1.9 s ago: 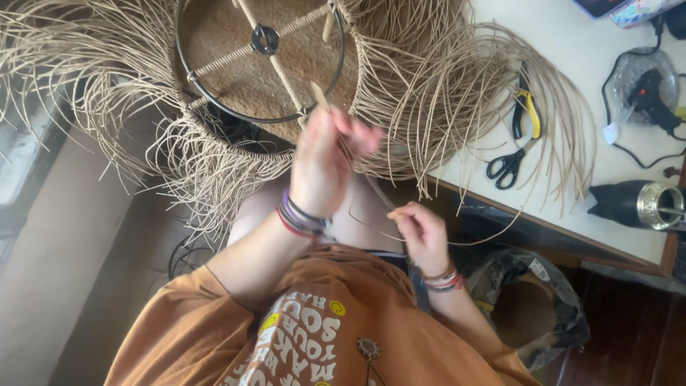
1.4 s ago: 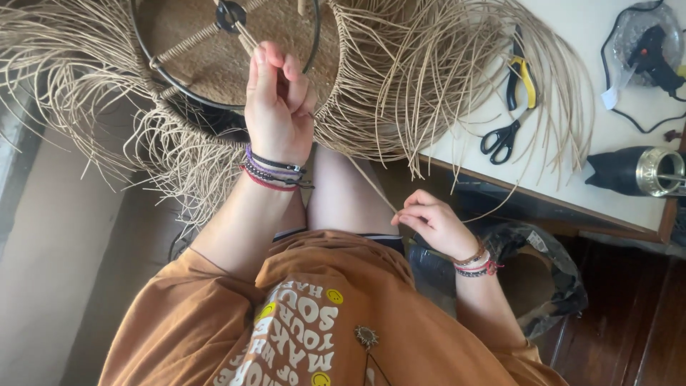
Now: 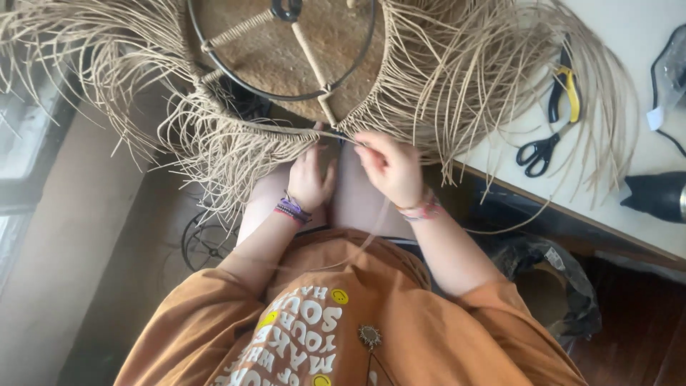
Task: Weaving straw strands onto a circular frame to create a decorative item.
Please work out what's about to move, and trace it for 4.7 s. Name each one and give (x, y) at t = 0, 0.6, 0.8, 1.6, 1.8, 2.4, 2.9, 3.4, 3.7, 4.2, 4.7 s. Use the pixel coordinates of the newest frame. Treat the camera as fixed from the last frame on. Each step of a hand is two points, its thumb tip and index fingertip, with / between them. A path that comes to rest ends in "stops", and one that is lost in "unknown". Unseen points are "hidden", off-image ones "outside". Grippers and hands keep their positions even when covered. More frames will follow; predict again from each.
thin tan straw strand: (359, 145) (332, 156) (333, 155) (324, 156) (314, 160) (324, 144) (325, 147) (320, 157) (322, 152) (287, 155) hidden
left hand: (335, 161)/(326, 144) (339, 178)/(339, 188) (342, 184)/(341, 185) (299, 149)/(298, 145) (233, 148)/(235, 145) (247, 88)/(260, 122) (217, 70)/(233, 103) (331, 179)/(328, 206) (347, 186)/(327, 194) (292, 183)/(285, 193) (374, 186)/(378, 179)
right hand: (360, 148)/(353, 137) (335, 166)/(329, 167) (346, 184)/(336, 165) (342, 153)/(334, 160) (350, 145)/(342, 151) (341, 155)/(341, 159) (338, 164)/(343, 172) (359, 180)/(353, 175) (330, 129)/(322, 119) (326, 128)/(333, 124) (488, 155)/(488, 151)

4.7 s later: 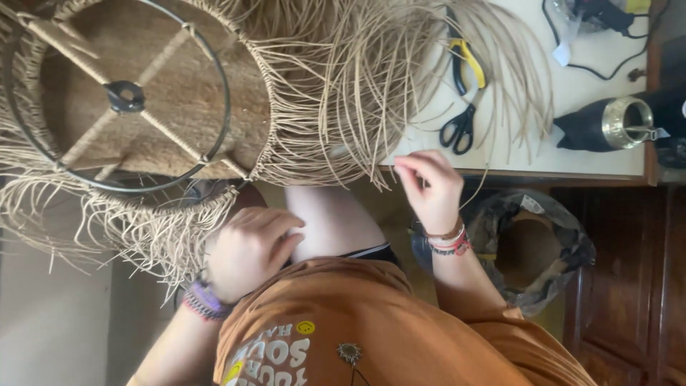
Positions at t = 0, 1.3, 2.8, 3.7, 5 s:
thin tan straw strand: hidden (358, 88) (340, 201) (328, 196) (322, 205)
left hand: (296, 235)/(298, 226) (356, 71)/(353, 50) (350, 247)/(355, 263) (297, 173)/(322, 156) (193, 143)/(209, 146)
right hand: (398, 164)/(395, 161) (396, 113)/(399, 84) (356, 218)/(341, 230) (360, 218)/(341, 220) (370, 228)/(373, 242)

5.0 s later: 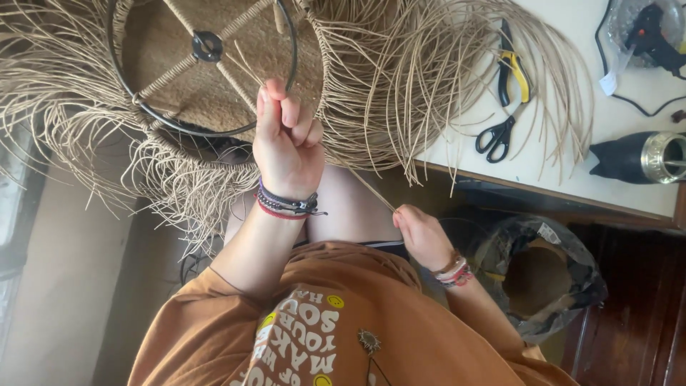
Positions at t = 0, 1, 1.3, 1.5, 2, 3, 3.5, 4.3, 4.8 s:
thin tan straw strand: (359, 177) (280, 157) (283, 163) (295, 180) (285, 171) (275, 176) (283, 167) (283, 182) (290, 185)
left hand: (260, 90)/(274, 95) (300, 182)/(285, 160) (306, 182)/(285, 158) (308, 187)/(307, 195) (284, 146)/(275, 155) (243, 168)/(272, 172) (159, 116)/(180, 142) (288, 204)/(301, 227) (323, 210)/(307, 222)
right hand: (397, 214)/(397, 228) (282, 145)/(271, 141) (279, 154)/(281, 153) (301, 174)/(292, 153) (290, 171)/(283, 159) (291, 173)/(287, 177) (301, 173)/(305, 183) (297, 211)/(303, 221) (285, 145)/(277, 139)

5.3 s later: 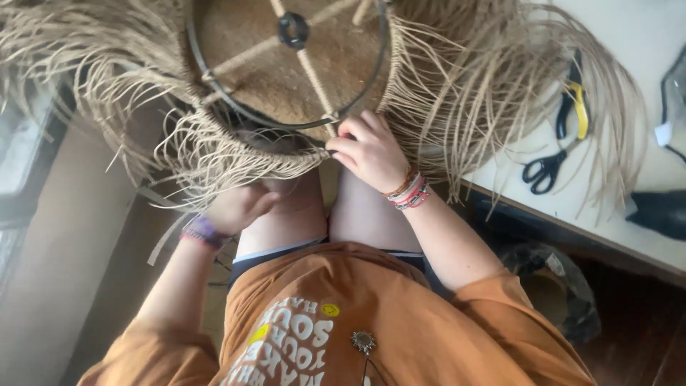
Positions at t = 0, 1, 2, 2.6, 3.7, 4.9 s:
thin tan straw strand: hidden hidden (524, 75) (498, 95) (469, 209) (436, 179)
left hand: (270, 197)/(257, 215) (485, 163)/(503, 134) (507, 30)/(501, 39) (488, 78)/(495, 65) (488, 99)/(507, 98) (414, 83)/(420, 85)
right hand: (333, 150)/(332, 146) (533, 110)/(525, 105) (538, 129)/(546, 118) (507, 119)/(516, 96) (520, 219)/(506, 220) (451, 246)/(446, 254)

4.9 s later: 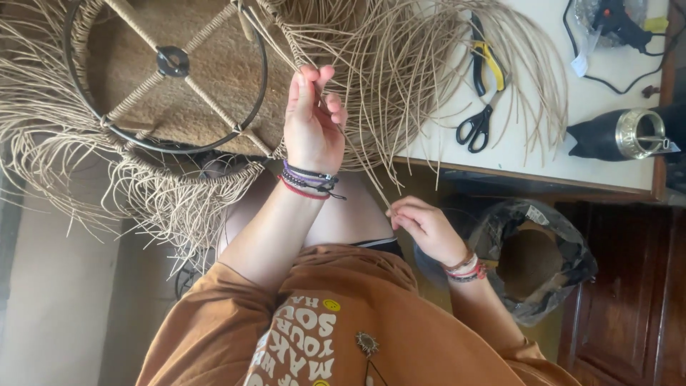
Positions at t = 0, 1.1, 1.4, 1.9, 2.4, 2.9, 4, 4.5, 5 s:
thin tan straw strand: (359, 161) (258, 158) (263, 166) (268, 181) (259, 168) (258, 171) (259, 181) (269, 173) (265, 196)
left hand: (303, 77)/(308, 78) (280, 193)/(264, 168) (284, 191)/(268, 169) (295, 215)/(295, 226) (248, 164)/(250, 146) (233, 199)/(231, 162) (186, 153)/(209, 183) (147, 133)/(170, 158) (266, 220)/(281, 242)
right hand: (398, 220)/(396, 229) (260, 156)/(249, 153) (258, 161)/(256, 156) (290, 199)/(277, 189) (276, 179)/(269, 177) (283, 178)/(278, 183) (279, 182)/(281, 185) (291, 184)/(298, 190) (287, 238)/(295, 234)

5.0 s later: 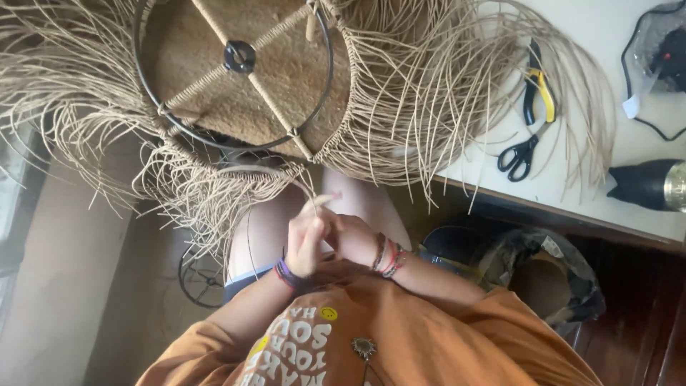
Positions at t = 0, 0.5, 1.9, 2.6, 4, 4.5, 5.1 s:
thin tan straw strand: (309, 193) (309, 212) hidden hidden hidden hidden hidden
thin tan straw strand: hidden hidden (439, 206) (423, 199) (389, 190) (385, 190) (336, 171)
left hand: (315, 221)/(322, 244) (322, 200)/(309, 204) (373, 114)/(390, 128) (407, 224)/(413, 208) (280, 103)/(308, 119) (290, 111)/(312, 125) (328, 186)/(316, 160)
right hand: (319, 238)/(326, 234) (316, 152)/(301, 144) (484, 179)/(471, 194) (428, 207)/(417, 222) (446, 221)/(431, 225) (424, 224)/(422, 234) (381, 194)/(370, 185)

